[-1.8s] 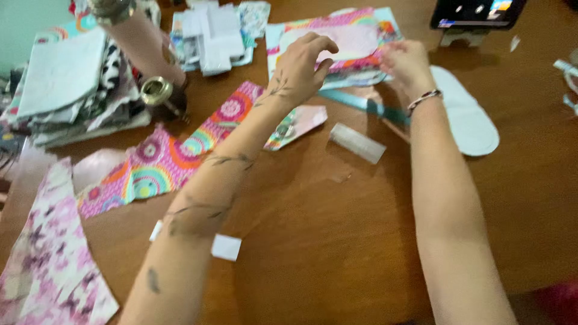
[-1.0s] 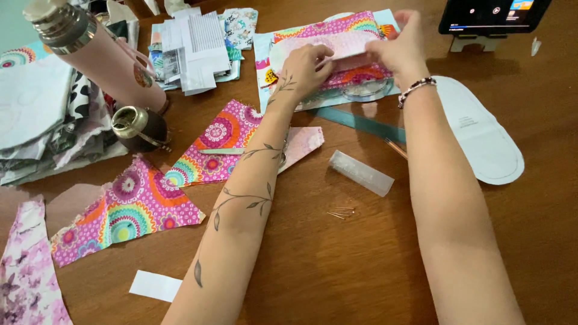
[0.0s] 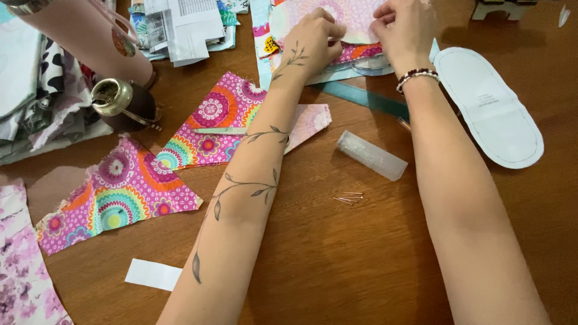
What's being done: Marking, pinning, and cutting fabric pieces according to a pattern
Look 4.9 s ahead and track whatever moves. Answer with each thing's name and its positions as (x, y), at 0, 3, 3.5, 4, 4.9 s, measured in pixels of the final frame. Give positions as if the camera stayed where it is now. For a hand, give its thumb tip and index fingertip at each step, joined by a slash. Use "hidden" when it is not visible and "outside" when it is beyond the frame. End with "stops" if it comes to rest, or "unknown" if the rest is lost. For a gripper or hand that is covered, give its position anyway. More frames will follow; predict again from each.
pale pink oval fabric piece: (341, 18) (341, 24) (336, 28) (340, 33) (348, 57)
teal ruler: (370, 101) (370, 101) (370, 101) (370, 101) (414, 131)
wooden pencil: (406, 125) (406, 125) (406, 125) (406, 125) (446, 127)
left hand: (337, 44)/(343, 41) (352, 47)/(346, 48) (348, 58)/(348, 26) (355, 63)/(348, 29) (417, 177)/(379, 140)

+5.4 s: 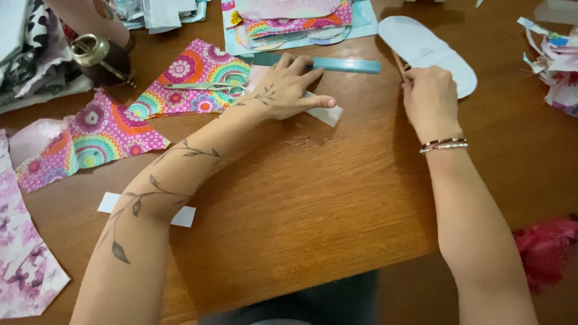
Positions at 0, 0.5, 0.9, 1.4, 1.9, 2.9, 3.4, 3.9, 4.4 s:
wooden pencil: (401, 70) (424, 64) (425, 75) stops
white oval paper pattern: (428, 54) (451, 53) stops
left hand: (332, 103)/(321, 80) (346, 98)/(322, 82) (323, 91)/(312, 49) (220, 102)/(201, 75) (241, 96)/(234, 76) (265, 58)/(265, 60) (265, 57)/(269, 54) (281, 47)/(284, 35) (337, 78)/(330, 62)
right hand: (408, 83)/(406, 81) (425, 80)/(426, 77) (366, 84)/(368, 68) (345, 90)/(351, 58) (341, 86)/(345, 52) (344, 84)/(348, 59) (345, 85)/(349, 60) (344, 84)/(349, 58) (332, 91)/(338, 71)

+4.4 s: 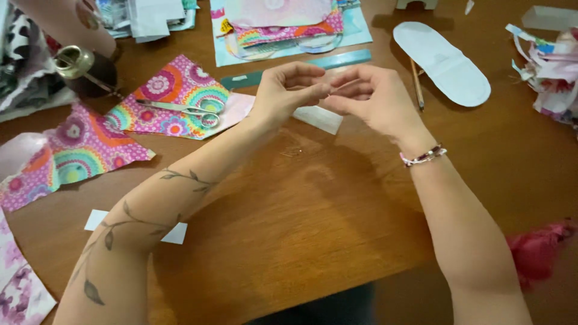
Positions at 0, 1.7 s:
left hand: (330, 90)/(323, 73) (216, 260)/(235, 262)
right hand: (325, 104)/(331, 83) (488, 57)/(484, 48)

